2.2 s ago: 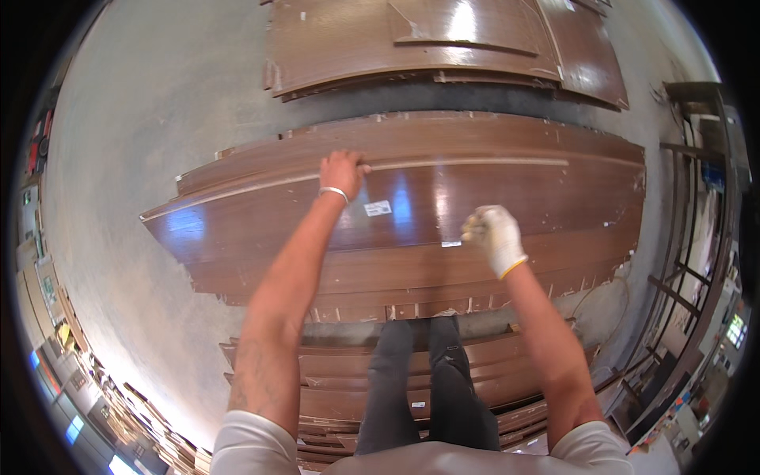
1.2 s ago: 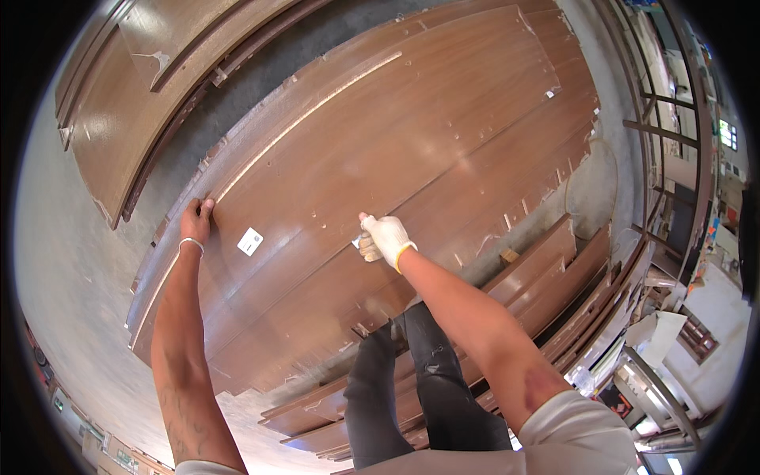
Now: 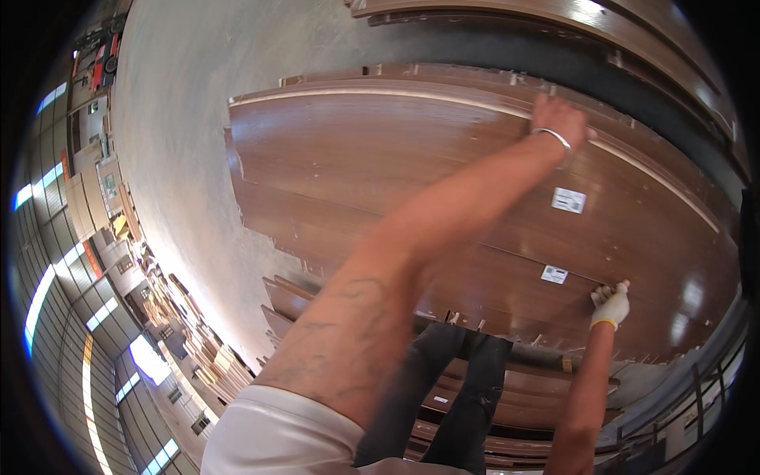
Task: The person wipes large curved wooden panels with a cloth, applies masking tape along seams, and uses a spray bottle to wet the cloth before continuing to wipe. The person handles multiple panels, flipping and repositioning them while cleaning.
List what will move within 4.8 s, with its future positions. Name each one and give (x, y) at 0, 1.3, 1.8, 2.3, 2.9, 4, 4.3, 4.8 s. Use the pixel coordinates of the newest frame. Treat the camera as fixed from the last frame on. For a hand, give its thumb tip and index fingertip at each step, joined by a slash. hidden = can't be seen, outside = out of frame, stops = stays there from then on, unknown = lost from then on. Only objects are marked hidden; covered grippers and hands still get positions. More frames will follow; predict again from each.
long brown wooden panel with pale edge strip and label: (546, 192) (602, 183) (596, 187) (590, 182) (593, 186) (581, 172) (583, 173) (593, 181)
left hand: (592, 136)/(577, 129) (550, 90)/(523, 81) (547, 90)/(533, 64) (549, 89)/(530, 72) (557, 103)/(530, 89) (550, 87)/(532, 74) (552, 88)/(535, 75) (546, 114)/(550, 81)
right hand: (623, 282)/(616, 284) (595, 262)/(585, 273) (601, 259)/(591, 275) (592, 258)/(589, 276) (606, 254)/(584, 267) (576, 253)/(563, 259) (578, 249)/(563, 258) (582, 243)/(563, 256)

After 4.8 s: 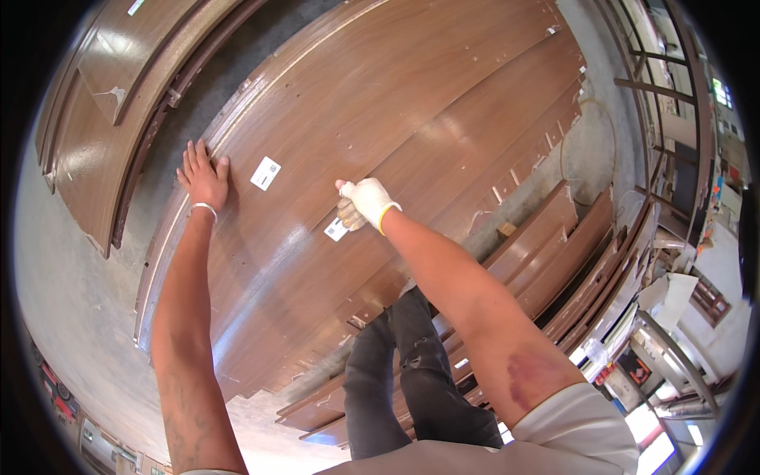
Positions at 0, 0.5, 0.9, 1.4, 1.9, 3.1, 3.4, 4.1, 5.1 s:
long brown wooden panel with pale edge strip and label: (306, 133) (276, 180) (285, 160) (509, 317) stops
long brown wooden panel with pale edge strip and label: hidden hidden (394, 404) (394, 404) (394, 404) (453, 333) (443, 322) (422, 268) (406, 227)
left hand: (222, 160)/(200, 142) (270, 335)/(245, 334) (339, 329)/(323, 328) (405, 290)/(383, 272) (466, 308)/(458, 304) (489, 313)/(495, 319) (480, 334)/(485, 332) (479, 299)/(496, 305) (505, 220)/(492, 207)
right hand: (337, 181)/(343, 204) (348, 172)/(352, 196) (356, 153)/(370, 178) (385, 271)/(376, 260) (372, 254)/(369, 241) (418, 337)/(415, 327) (419, 319)/(417, 310) (405, 327)/(406, 322) (389, 332)/(383, 322)

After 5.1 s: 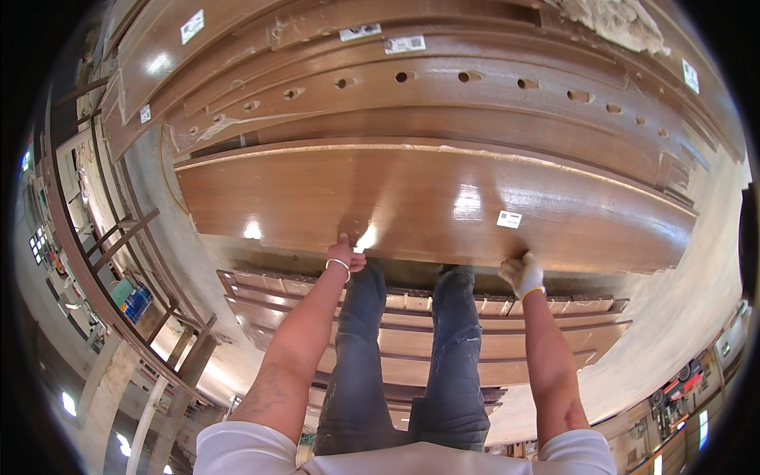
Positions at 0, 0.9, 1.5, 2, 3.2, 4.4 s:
long brown wooden panel with pale edge strip and label: (433, 204) (412, 188) (443, 187) stops
off-white wiping cloth: (617, 21) (617, 21) outside (532, 230) (686, 246) (668, 262)
left hand: (346, 229)/(352, 241) (369, 279)/(365, 259) (405, 301)/(404, 286) (336, 244)/(337, 231) (628, 199)/(640, 175) (624, 193)/(639, 171)
right hand: (524, 253)/(516, 254) (433, 248)/(429, 243) (533, 2)/outside (528, 231)/(536, 216) (680, 240)/(684, 238) (656, 261)/(660, 257)

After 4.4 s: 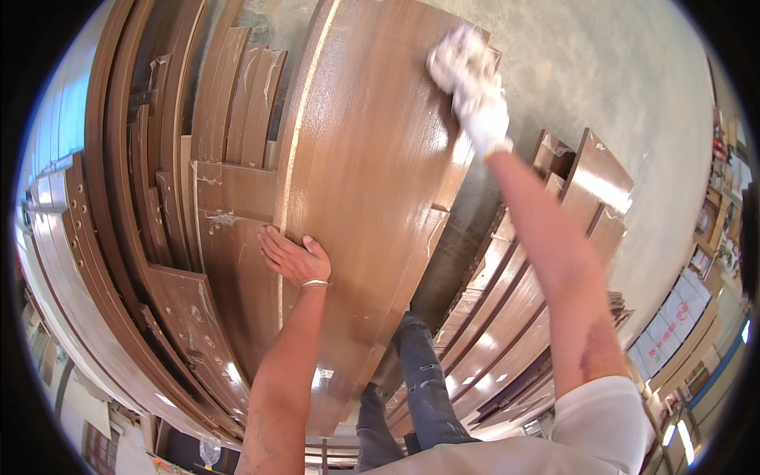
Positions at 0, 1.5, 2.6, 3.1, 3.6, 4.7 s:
off-white wiping cloth: (463, 65) (303, 353) (293, 386) (295, 416) (338, 415) (349, 377)
left hand: (306, 236)/(268, 226) (347, 397)/(328, 402) (322, 411)/(314, 414) unknown
right hand: (458, 101)/(455, 81) (297, 389)/(284, 375) (304, 412)/(298, 414) (310, 433)/(304, 429) (334, 433)/(333, 430) (351, 413)/(349, 408)

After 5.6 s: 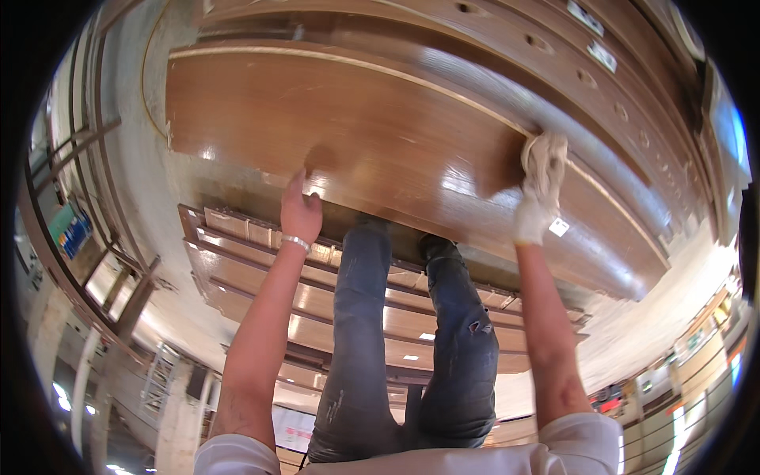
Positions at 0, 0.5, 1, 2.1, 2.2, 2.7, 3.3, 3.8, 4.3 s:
off-white wiping cloth: (544, 169) (534, 215) (513, 236) (223, 70) (218, 71) (78, 166) (109, 315) (161, 388) (245, 334)
yellow air blow gun with hose: hidden hidden hidden hidden hidden (160, 397) (134, 123) (167, 168) (175, 140)
left hand: (315, 194)/(305, 168) (352, 167)/(368, 124) (368, 176)/(386, 130) (190, 138)/(188, 145) (178, 136)/(176, 140) (168, 236)/(167, 232) (134, 125)/(156, 130) (154, 189)/(168, 186) (177, 152)/(173, 152)
right hand: (518, 177)/(525, 163) (529, 215)/(541, 206) (486, 241)/(501, 232) (225, 81)/(221, 65) (220, 80)/(215, 63) (77, 154)/(79, 158) (102, 318)/(98, 308) (138, 376)/(147, 374) (248, 340)/(227, 317)

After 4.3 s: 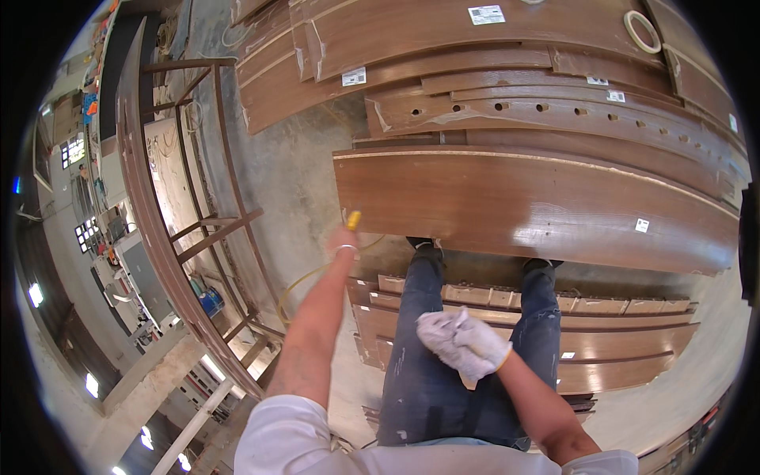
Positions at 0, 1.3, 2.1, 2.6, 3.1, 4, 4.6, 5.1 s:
off-white wiping cloth: (454, 341) (552, 318) (563, 309) (618, 334) (535, 306) (491, 254) (395, 205) (553, 200)
yellow air blow gun with hose: (351, 222) (652, 214) (651, 217) (593, 226) (485, 212) (318, 216) (335, 191) (335, 191)
left hand: (356, 231)/(350, 232) (643, 215)/(637, 207) (645, 225)/(638, 213) (578, 233)/(571, 226) (471, 220)/(463, 209) (315, 207)/(315, 205) (335, 224)/(338, 215) (362, 177)/(367, 165)
right hand: (455, 346)/(441, 331) (556, 323)/(553, 302) (572, 316)/(565, 289) (625, 355)/(619, 317) (545, 315)/(543, 288) (504, 251)/(509, 247) (394, 221)/(388, 213) (535, 219)/(542, 193)

